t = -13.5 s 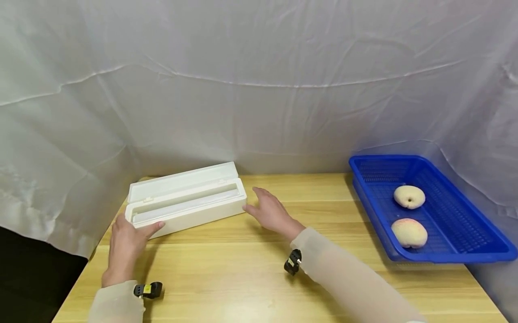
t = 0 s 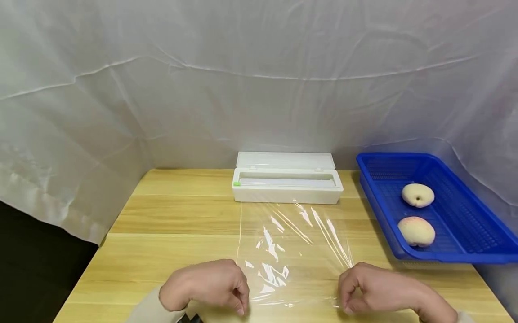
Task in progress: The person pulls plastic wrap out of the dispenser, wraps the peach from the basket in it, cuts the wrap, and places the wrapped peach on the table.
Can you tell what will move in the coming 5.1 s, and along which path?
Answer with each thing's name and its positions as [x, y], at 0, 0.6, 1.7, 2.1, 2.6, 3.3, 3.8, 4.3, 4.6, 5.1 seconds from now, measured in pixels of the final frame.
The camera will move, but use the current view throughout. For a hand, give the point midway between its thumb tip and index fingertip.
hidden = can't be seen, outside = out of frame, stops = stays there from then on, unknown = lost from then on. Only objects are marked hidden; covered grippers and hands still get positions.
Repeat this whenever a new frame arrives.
left hand: [244, 315] [238, 320] [250, 269] [257, 256] [255, 241] [257, 231] [259, 241] [260, 248] stops
right hand: [349, 311] outside [337, 270] [329, 248] [330, 244] [324, 227] [330, 221] [362, 210] [383, 202] unknown

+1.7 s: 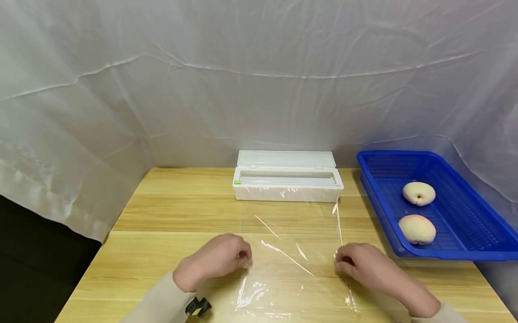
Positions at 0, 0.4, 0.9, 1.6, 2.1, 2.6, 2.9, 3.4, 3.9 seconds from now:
left hand: [251, 266] [257, 254] [256, 238] [258, 229] [259, 239] [261, 246] stops
right hand: [337, 267] [329, 246] [330, 241] [325, 225] [330, 219] [362, 208] [383, 200] unknown

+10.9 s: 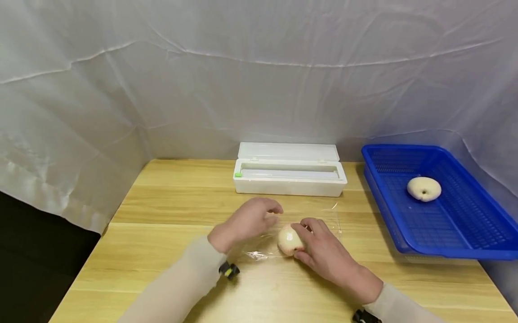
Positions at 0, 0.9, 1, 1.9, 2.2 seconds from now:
clear plastic wrap sheet: [295, 228] [292, 223] [292, 223] [291, 215] [290, 213]
pink-blushed peach: [292, 240] [293, 235] [293, 234] [290, 224] [290, 221]
right hand: [295, 239] [291, 231] [290, 229] [294, 229] [293, 221]

